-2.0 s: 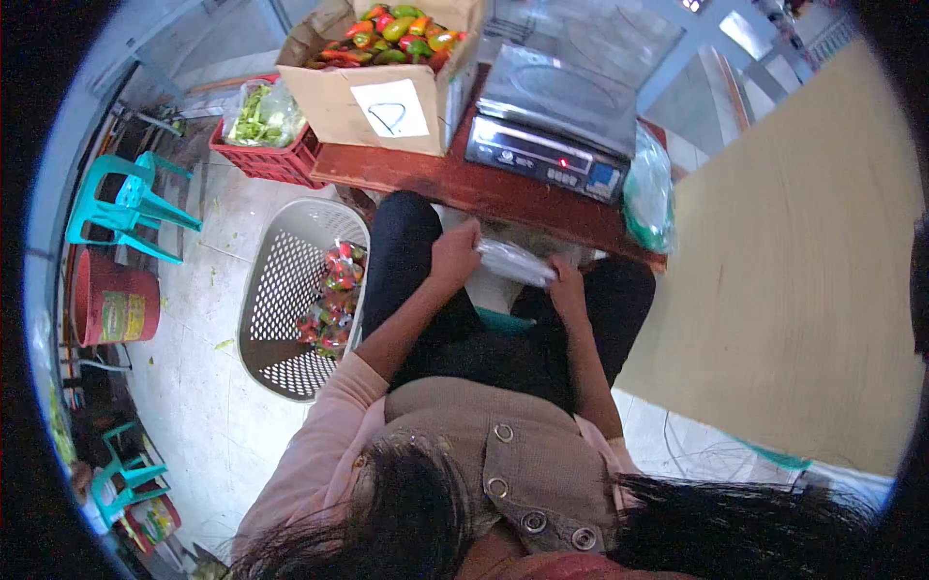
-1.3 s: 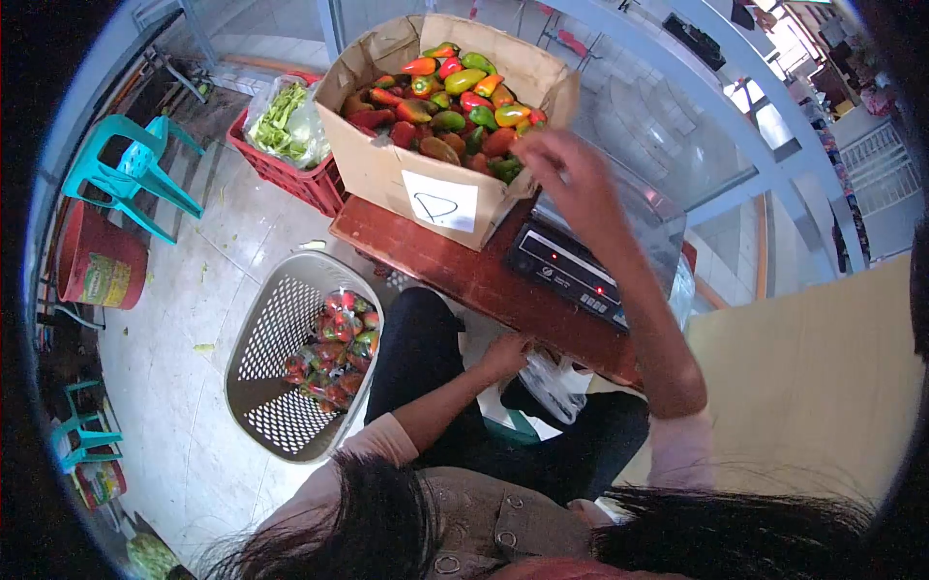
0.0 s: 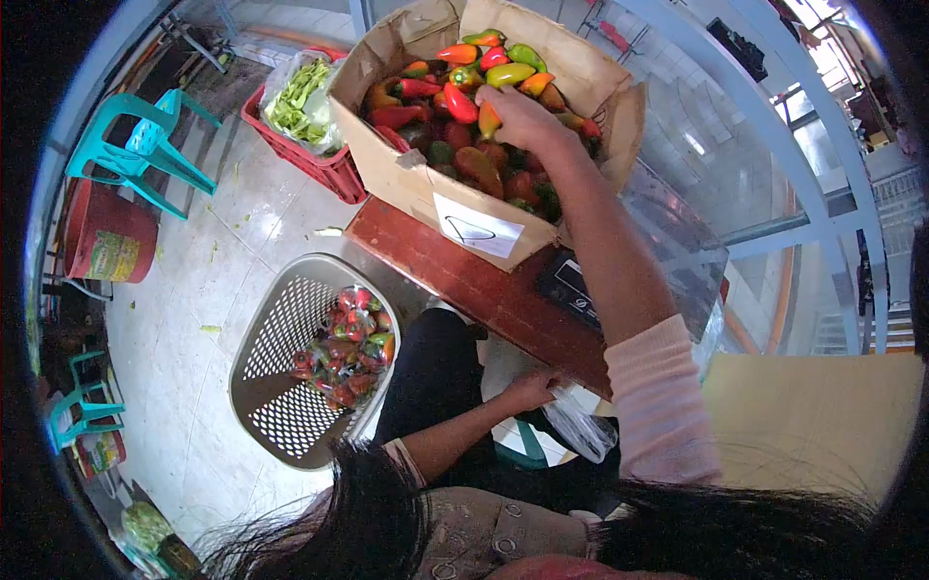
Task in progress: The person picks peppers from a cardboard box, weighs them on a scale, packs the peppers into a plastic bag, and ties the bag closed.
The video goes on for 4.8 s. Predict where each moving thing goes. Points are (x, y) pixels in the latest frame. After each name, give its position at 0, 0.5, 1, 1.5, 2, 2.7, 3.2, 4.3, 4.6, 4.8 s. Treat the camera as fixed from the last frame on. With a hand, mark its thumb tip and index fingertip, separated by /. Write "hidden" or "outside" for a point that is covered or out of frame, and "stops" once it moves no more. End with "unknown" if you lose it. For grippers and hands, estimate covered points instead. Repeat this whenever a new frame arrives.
clear plastic bag: (579, 423) (581, 420) (577, 414) (573, 417) (561, 416) (560, 419) (561, 425) (577, 433) stops
large orange pepper: (489, 122) (498, 128) (509, 137) (697, 200) (676, 262) stops
stubby red-orange pepper: hidden hidden hidden (723, 232) (694, 290) (696, 283) stops
green pepper: hidden hidden hidden hidden hidden hidden hidden hidden (549, 88) (668, 145)
left hand: (548, 395)/(564, 377) (554, 396)/(564, 377) (549, 395)/(559, 375) (551, 398)/(557, 377) (538, 392)/(540, 374) (536, 394)/(540, 377) (539, 396)/(542, 383) (558, 402)/(562, 392) (545, 394)/(550, 382) (546, 399)/(550, 387)
right hand: (491, 124)/(479, 104) (497, 154)/(473, 135) (528, 139)/(534, 121) (705, 208)/(712, 231) (681, 264)/(691, 275) (696, 259)/(695, 264) (704, 270)/(707, 267) (515, 114)/(515, 107) (556, 101)/(564, 73) (681, 178)/(696, 158)

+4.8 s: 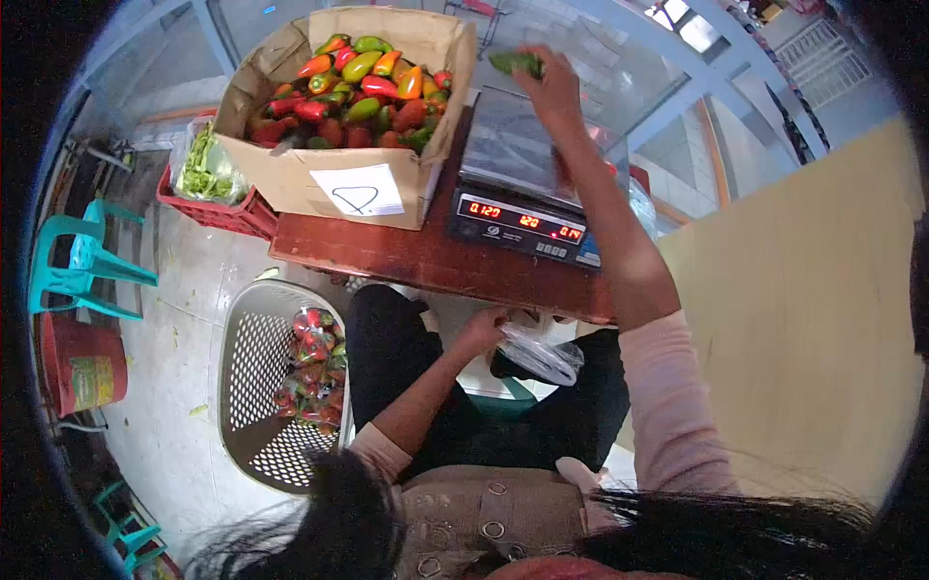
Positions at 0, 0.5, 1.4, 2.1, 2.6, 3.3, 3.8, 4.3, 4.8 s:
clear plastic bag: (541, 354) (511, 355) (517, 374) (546, 357) (548, 356) (543, 355) (540, 363) (514, 357) (509, 359)
green pepper: (514, 62) (537, 142) (545, 144) stops
small pointed red pepper: hidden hidden hidden hidden hidden (342, 80) (522, 130) (525, 158) (525, 158)
left hand: (503, 335)/(503, 323) (477, 333)/(475, 322) (482, 355)/(479, 343) (511, 343)/(509, 333) (508, 342)/(506, 334) (509, 338)/(508, 327) (508, 346)/(504, 334) (488, 343)/(482, 327) (486, 365)/(474, 354)
right hand: (515, 73)/(523, 52) (548, 182)/(552, 160) (559, 328)/(556, 329) (296, 131)/(283, 124) (296, 154)/(277, 149) (338, 77)/(347, 74) (523, 145)/(533, 124) (531, 334)/(536, 311) (544, 351)/(542, 338)

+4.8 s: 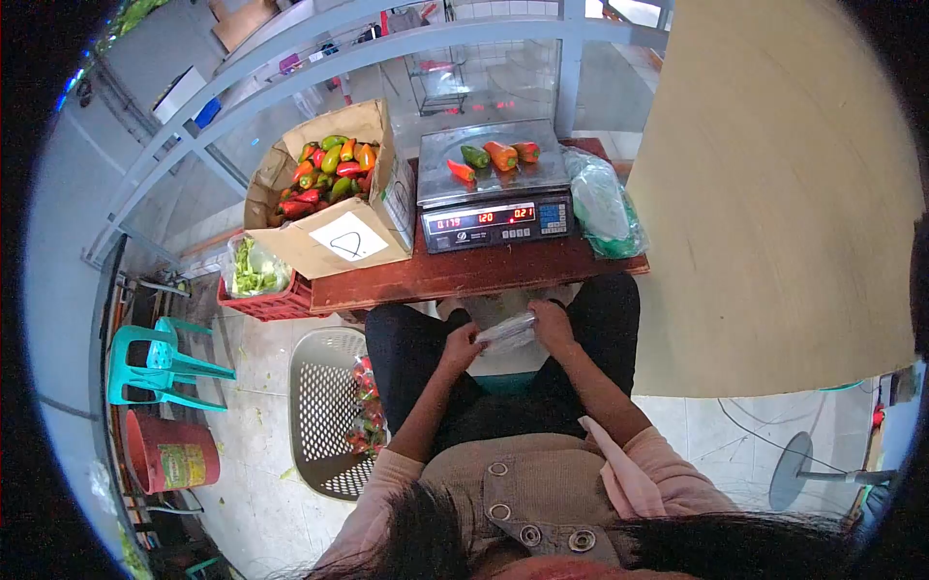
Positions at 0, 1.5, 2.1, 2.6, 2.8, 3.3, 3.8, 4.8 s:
clear plastic bag: (507, 333) (526, 316) (505, 289) (474, 307) (475, 304) (516, 279) (511, 296) (510, 294)
large orange pepper: (501, 155) hidden (531, 346) (522, 365) (521, 365) (539, 318) (530, 323) (532, 305)
green pepper: (475, 157) (471, 152) (504, 312) (492, 336) (489, 338) (544, 285) (538, 299) hidden
left hand: (487, 343)/(476, 338) (507, 337)/(499, 333) (478, 317)/(471, 305) (457, 309)/(456, 296) (463, 303)/(462, 289) (506, 322)/(500, 309) (502, 326)/(500, 304) (506, 325)/(491, 308)
right hand: (536, 317)/(530, 306) (471, 161)/(468, 138) (505, 314)/(496, 302) (495, 339)/(483, 325) (491, 339)/(482, 329) (550, 268)/(526, 271) (545, 281)/(524, 281) (537, 282)/(522, 281)

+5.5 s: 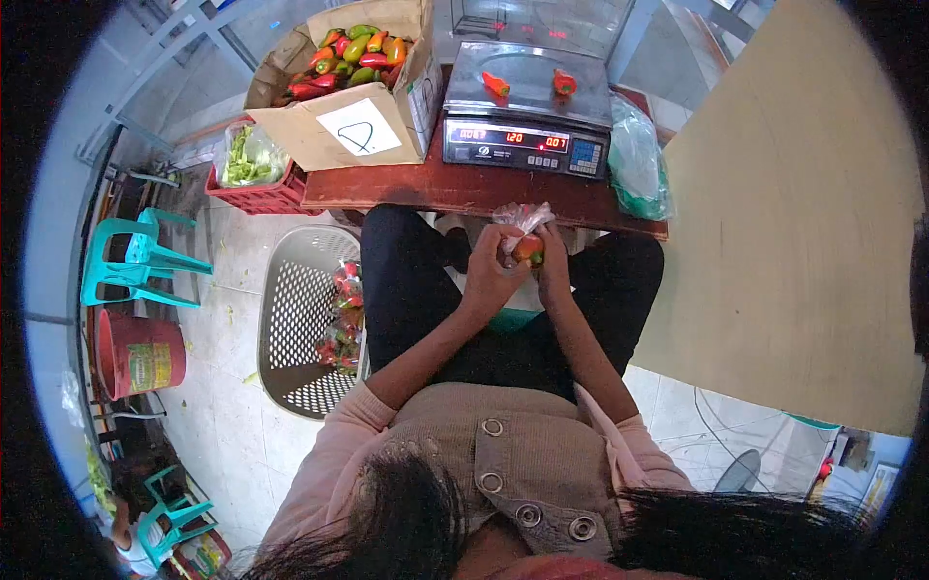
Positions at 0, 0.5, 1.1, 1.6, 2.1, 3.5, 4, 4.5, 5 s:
clear plastic bag: (523, 229) (491, 237) (486, 244) (487, 247) (485, 220) (458, 222) (452, 208) (483, 221) (456, 238)
large orange pepper: (527, 249) (486, 240) (469, 245) (460, 244) (458, 223) hidden (443, 216) (446, 232) (449, 248)
stubby red-orange pepper: (563, 83) (563, 83) (563, 83) (563, 81) (560, 97) (462, 226) (457, 214) (459, 226) (461, 238)
green pepper: hidden hidden (490, 244) (479, 245) (476, 217) (457, 232) hidden hidden hidden
small pointed red pepper: (495, 84) (495, 84) (495, 84) (495, 84) (495, 84) (494, 85) (502, 85) (480, 241) hidden
left hand: (522, 265)/(517, 235) (469, 226)/(474, 209) (465, 222)/(468, 213) (456, 231)/(458, 223) (457, 208)/(457, 206) (448, 192)/(451, 202) (441, 187)/(448, 196) (473, 211)/(477, 211) (433, 210)/(430, 220)
right hand: (541, 225)/(534, 216) (516, 253)/(518, 238) (507, 277)/(508, 265) (565, 89)/(569, 65) (557, 93)/(555, 79) (500, 89)/(498, 69) (492, 84)/(493, 70) (478, 238)/(474, 219) (469, 269)/(466, 242)

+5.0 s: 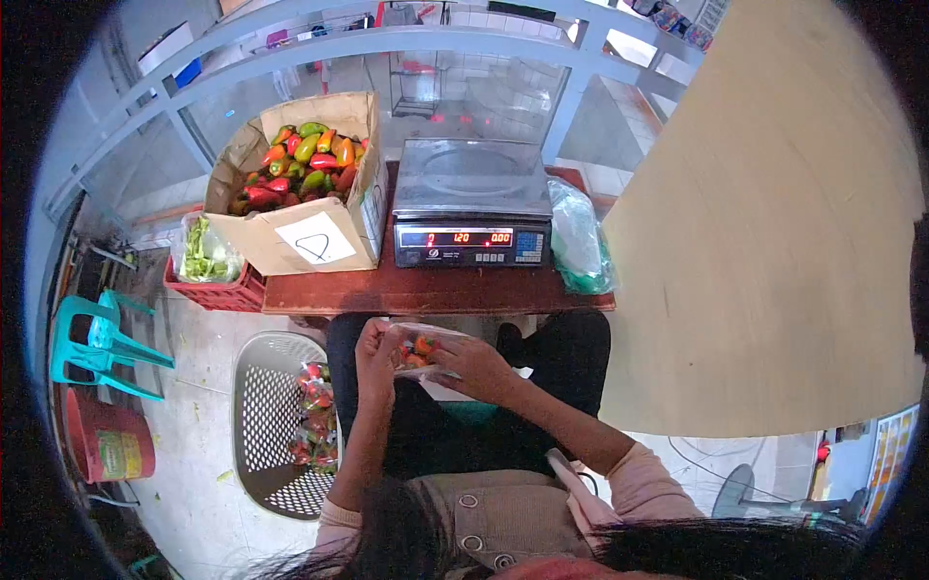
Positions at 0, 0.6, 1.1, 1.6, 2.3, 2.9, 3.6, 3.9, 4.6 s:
clear plastic bag: (421, 349) (431, 375) (469, 358) (444, 381) (463, 352) (490, 323) (465, 326) (446, 362) (450, 431)
large orange pepper: (415, 360) hidden hidden hidden (474, 386) (468, 379) hidden hidden (428, 441)
green pepper: hidden hidden (487, 400) (499, 396) (516, 390) (505, 381) (445, 380) (451, 380) hidden
left hand: (396, 325)/(395, 335) (455, 389)/(450, 342) (463, 369)/(471, 364) (438, 387)/(450, 371) (463, 367)/(464, 329) (477, 320)/(486, 322) (439, 345)/(436, 353) (445, 355)/(445, 360) (442, 421)/(440, 408)
right hand: (436, 375)/(430, 351) (441, 364)/(439, 352) (504, 379)/(492, 302) (444, 390)/(437, 359) (468, 351)/(466, 315) (464, 296)/(454, 267) (561, 246)/(575, 221) (477, 343)/(470, 325) (536, 430)/(535, 423)

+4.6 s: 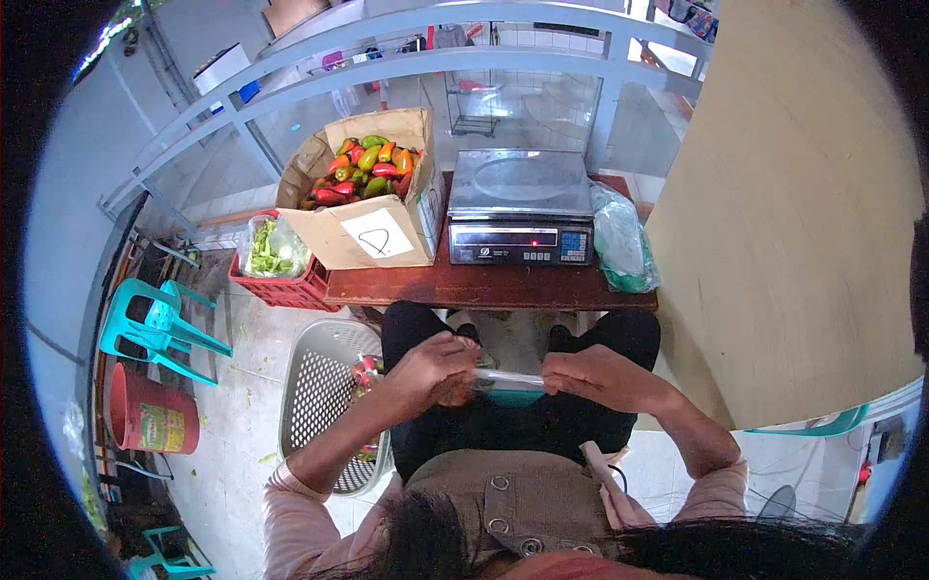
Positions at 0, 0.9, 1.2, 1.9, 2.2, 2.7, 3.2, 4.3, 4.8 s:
clear plastic bag: (476, 384) (492, 328) (490, 330) (490, 300) (492, 312) (474, 342) (499, 345) (567, 297) (539, 264)
large orange pepper: (456, 391) (462, 364) (457, 351) (453, 347) (462, 356) (466, 362) (504, 350) (545, 311) (547, 253)
green pepper: hidden hidden hidden hidden hidden hidden hidden (607, 283) (613, 305)
small pointed red pepper: hidden hidden hidden hidden hidden hidden (479, 358) (510, 333) (542, 280)
left hand: (472, 378)/(471, 367) (450, 338)/(457, 323) (444, 328)/(446, 319) (446, 327)/(444, 319) (455, 331)/(458, 322) (457, 331)/(460, 319) (489, 329)/(497, 317) (533, 246)/(543, 251) (514, 240)/(499, 246)
right hand: (551, 383)/(554, 381) (656, 248)/(647, 251) (557, 290)/(545, 264) (575, 281)/(578, 255) (558, 290)/(561, 269) (493, 329)/(479, 307) (492, 318)/(496, 322) (538, 289)/(532, 286) (544, 313)/(542, 303)

